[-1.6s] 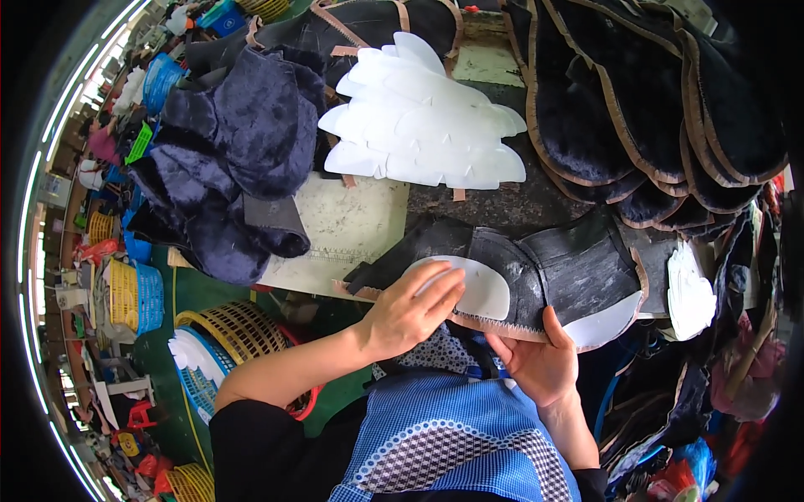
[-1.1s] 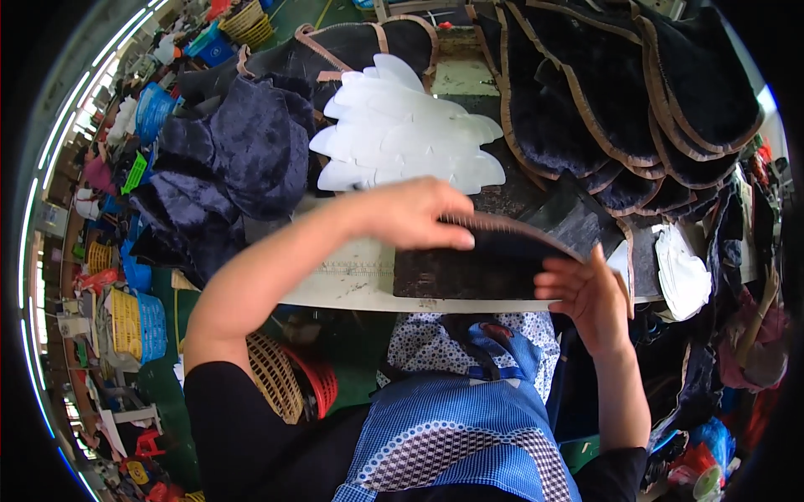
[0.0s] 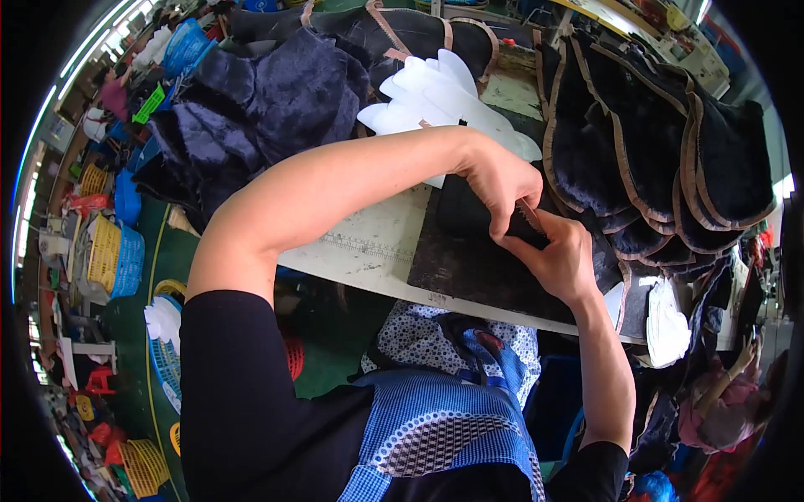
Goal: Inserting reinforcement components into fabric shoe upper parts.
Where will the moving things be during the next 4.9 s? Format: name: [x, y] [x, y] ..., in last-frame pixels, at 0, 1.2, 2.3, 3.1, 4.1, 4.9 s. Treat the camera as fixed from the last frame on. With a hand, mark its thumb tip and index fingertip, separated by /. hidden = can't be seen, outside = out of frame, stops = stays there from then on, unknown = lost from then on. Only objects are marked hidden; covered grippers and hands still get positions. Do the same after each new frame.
black shoe upper with tan trim: [521, 230] [553, 261] stops
navy plush lining: [295, 94] [297, 98] [480, 359] [645, 379] [496, 392] [494, 309]
left hand: [490, 236]/[503, 227] [272, 78]/[284, 31] [341, 325]/[353, 301] [659, 392]/[629, 403] [493, 362]/[484, 345] [466, 252]/[450, 252]
right hand: [507, 246]/[528, 231] [629, 377]/[582, 337] [591, 350]/[621, 315] [728, 338]/[706, 355] [550, 384]/[558, 379] [536, 269]/[543, 271]

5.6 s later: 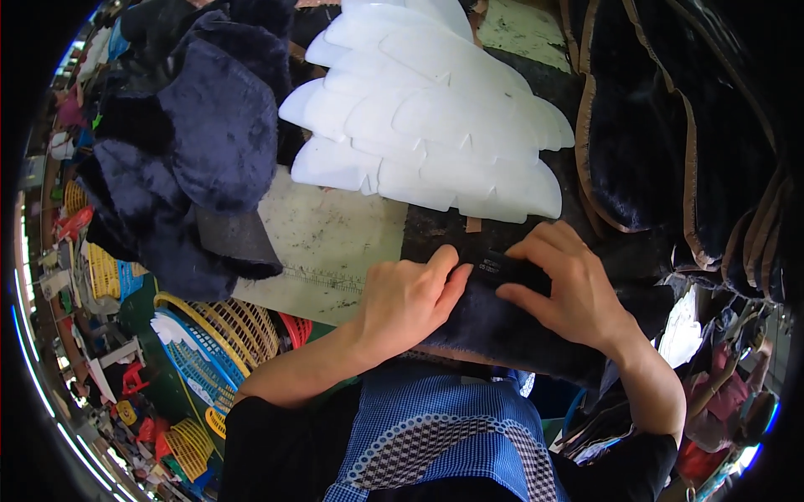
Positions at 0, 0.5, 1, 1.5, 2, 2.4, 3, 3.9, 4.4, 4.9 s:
black shoe upper with tan trim: [471, 356] [629, 276] [559, 284] [537, 386] [549, 387] [554, 385] [555, 398] [566, 379] [571, 369] [673, 274]
navy plush lining: [496, 320] [490, 346] [501, 350] [518, 344] [562, 336] [555, 335] [560, 359] [585, 360] [571, 317] [687, 199]
left hand: [464, 273]/[442, 278] [464, 313]/[445, 311] [469, 301]/[487, 293] [451, 313]/[486, 302] [505, 334]/[518, 315] [565, 288]/[586, 243] [616, 328]/[627, 311] [639, 303]/[617, 298] [414, 300]/[469, 302] [631, 318]/[633, 294]
right hand: [521, 282]/[529, 256] [522, 318]/[527, 309] [558, 330]/[576, 302] [554, 294]/[569, 281] [594, 277]/[604, 266] [601, 273]/[627, 264] [635, 316]/[653, 319] [665, 312]/[686, 300] [498, 391]/[494, 376] [666, 360]/[676, 350]

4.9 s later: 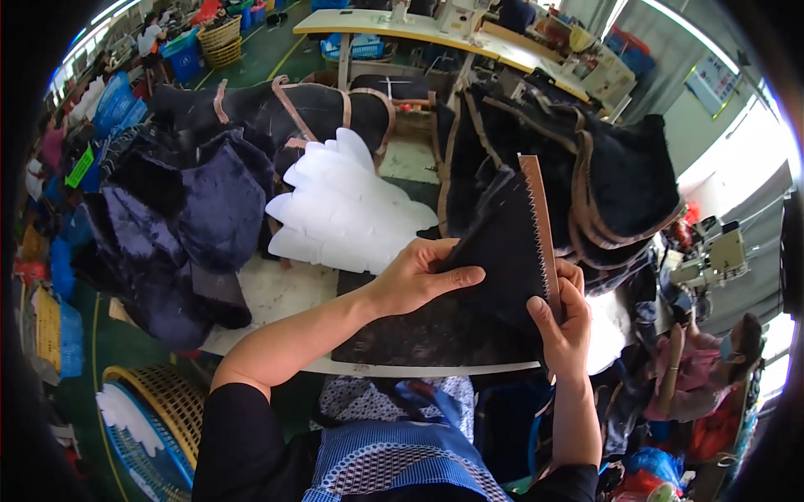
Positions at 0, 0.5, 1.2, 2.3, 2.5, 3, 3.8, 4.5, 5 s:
black shoe upper with tan trim: [509, 257] [512, 279] [455, 370] [457, 358] [454, 353] [443, 379] [428, 384] [428, 384] [439, 341]
navy plush lining: [484, 207] [499, 218] [471, 330] [470, 315] [471, 307] [472, 331] [471, 329] [494, 326] [487, 309]
left hand: [479, 279]/[482, 276] [515, 252]/[523, 246] [410, 365]/[449, 334] [444, 320]/[444, 317] [448, 319]/[430, 319] [441, 338]/[446, 326] [427, 353]/[458, 347] [449, 384]/[486, 364] [471, 399]/[514, 373]
right hand: [527, 300]/[542, 301] [493, 319]/[507, 302] [545, 345]/[563, 329] [501, 383]/[501, 364] [503, 367]/[506, 341] [491, 391]/[488, 380] [534, 342]/[542, 340] [525, 302]/[537, 302] [520, 296]/[538, 290]

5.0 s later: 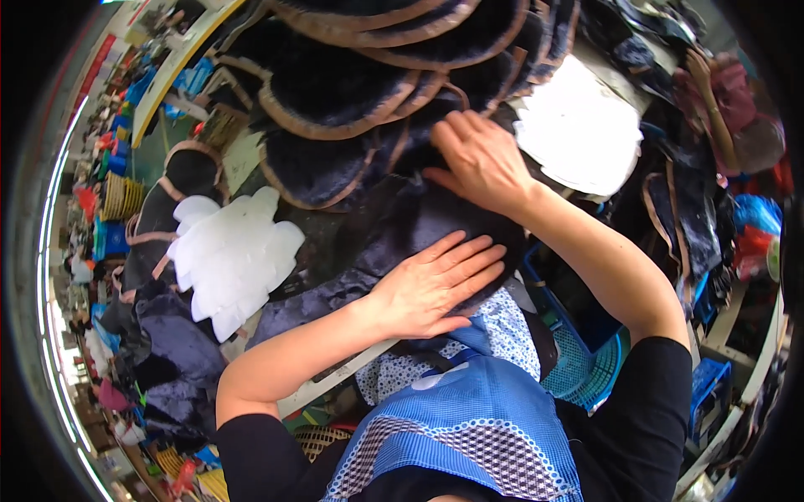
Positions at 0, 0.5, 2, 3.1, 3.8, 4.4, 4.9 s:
black shoe upper with tan trim: [431, 256] [404, 209] [420, 431] [395, 249] [458, 251] [397, 244] [365, 261]
navy plush lining: [402, 226] [375, 255] [303, 414] [231, 344] [513, 217] hidden hidden
left hand: [469, 326]/[498, 265] [461, 337]/[462, 315] [227, 238]/[263, 263] [402, 315]/[406, 297] [410, 188]/[435, 106] [305, 125]/[284, 117] [300, 155]/[286, 150]
right hand: [435, 170]/[446, 147] [411, 204]/[413, 188] [360, 341]/[396, 312] [511, 187]/[515, 169] [505, 207]/[472, 188] [376, 184]/[425, 136] [358, 218]/[362, 173]

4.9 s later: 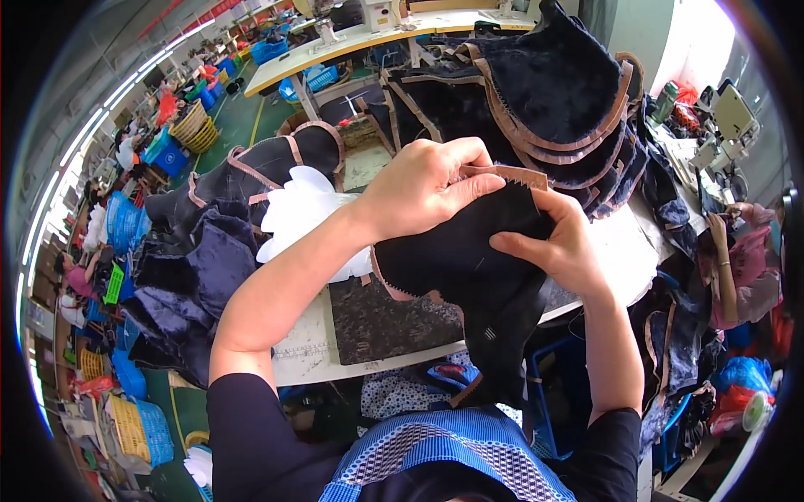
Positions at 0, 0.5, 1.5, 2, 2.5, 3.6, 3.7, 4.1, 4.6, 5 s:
black shoe upper with tan trim: [477, 270] [460, 251] outside [571, 124] [566, 156] [566, 95] stops
navy plush lining: hidden [476, 166] [183, 10] [564, 77] [566, 112] [571, 84] stops
black shoe upper with tan trim: hidden hidden hidden [207, 190] [207, 190] [197, 194] [183, 200] [290, 123] [443, 315] [442, 308]
left hand: [496, 187]/[480, 179] [452, 188]/[442, 187] outside [539, 48]/[529, 34] [550, 112]/[540, 92] [206, 190]/[186, 192] [186, 194]/[184, 198] [191, 151]/[193, 135] [443, 356]/[433, 331] [454, 212]/[477, 219]

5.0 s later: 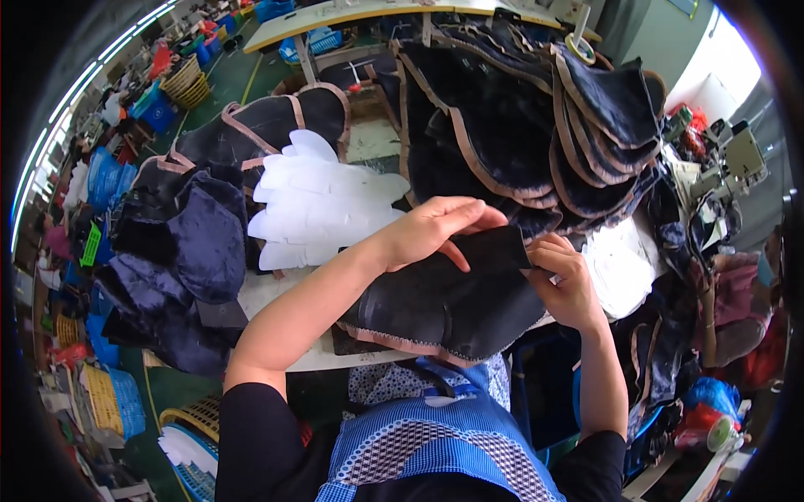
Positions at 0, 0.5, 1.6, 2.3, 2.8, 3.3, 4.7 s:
black shoe upper with tan trim: [446, 301] [439, 277] stops
white curved reinforcement: [618, 266] [618, 266] [621, 277] [531, 285] [530, 290] [534, 301] [534, 301]
left hand: [482, 206]/[500, 215] [475, 198]/[478, 168] [578, 336]/[594, 292] [513, 299]/[495, 306] [517, 309]/[494, 310] [495, 331]/[496, 323] [370, 243]/[348, 208]
right hand: [533, 278]/[520, 264] [543, 269]/[551, 245] [650, 273]/[652, 271] [548, 297]/[546, 310] [547, 300]/[545, 314] [555, 288]/[550, 270] [365, 161]/[360, 154]

